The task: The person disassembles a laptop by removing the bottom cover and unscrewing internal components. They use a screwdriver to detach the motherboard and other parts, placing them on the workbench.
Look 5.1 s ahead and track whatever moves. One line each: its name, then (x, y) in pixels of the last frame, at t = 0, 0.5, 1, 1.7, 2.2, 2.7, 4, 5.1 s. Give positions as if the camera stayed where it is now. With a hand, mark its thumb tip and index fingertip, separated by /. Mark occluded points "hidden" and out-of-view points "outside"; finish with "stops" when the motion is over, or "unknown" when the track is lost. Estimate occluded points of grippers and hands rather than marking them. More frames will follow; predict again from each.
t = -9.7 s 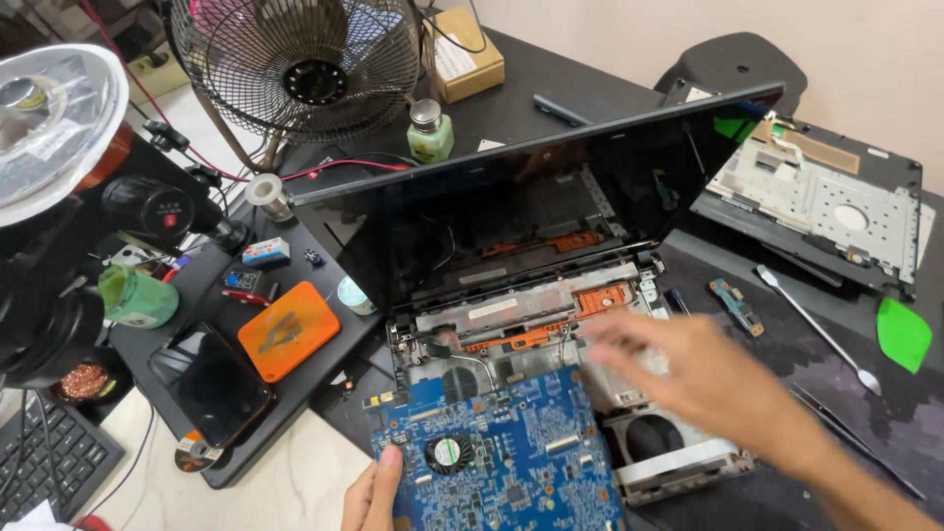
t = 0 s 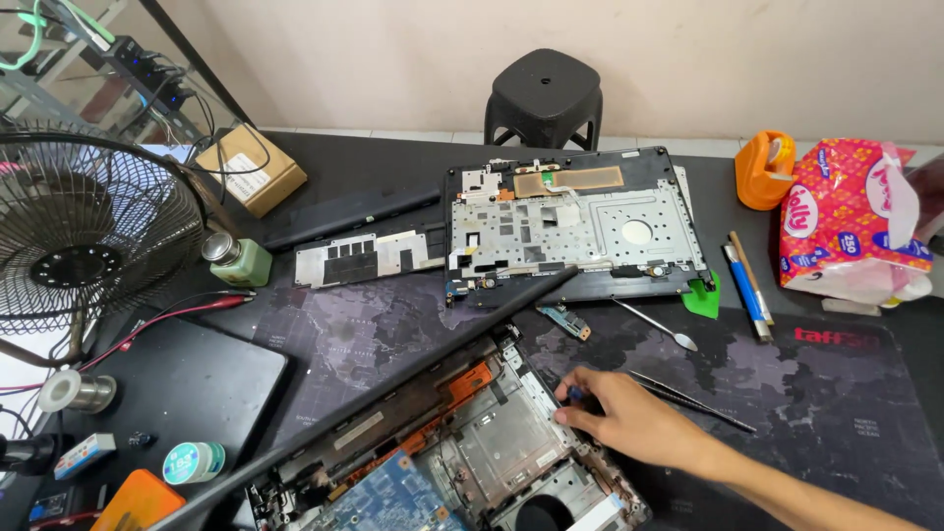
black laptop chassis with screen: (435, 406) (450, 414) (500, 266) (579, 184) (582, 172) (582, 171) (596, 178) (600, 172)
blue laptop motherboard: hidden hidden (436, 398) (528, 260) (532, 253) (529, 256) (552, 320) (389, 383)
dark blue screwdriver: (578, 397) (593, 385) (685, 276) (732, 214) (737, 213) (744, 214) (760, 30) outside
right hand: (558, 416)/(564, 396) (567, 412)/(576, 402) (645, 300)/(645, 290) (694, 227)/(696, 225) (699, 228)/(704, 224) (703, 229)/(709, 224) (700, 47)/outside (707, 16)/(726, 3)

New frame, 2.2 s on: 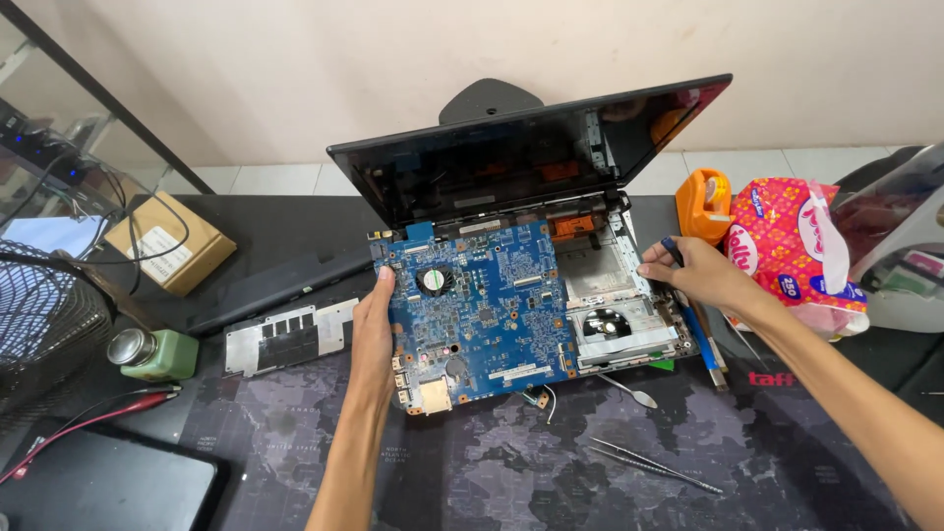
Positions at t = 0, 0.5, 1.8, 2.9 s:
blue laptop motherboard: (472, 314) (467, 319) (497, 383) (336, 465)
dark blue screwdriver: (674, 254) (680, 254) (638, 104) (656, 66)
left hand: (384, 273)/(418, 283) (377, 274)/(411, 290) (415, 317)/(443, 344) (224, 444)/(259, 442)
right hand: (640, 270)/(646, 265) (644, 271)/(650, 265) (589, 120)/(609, 48) (600, 88)/(615, 75)

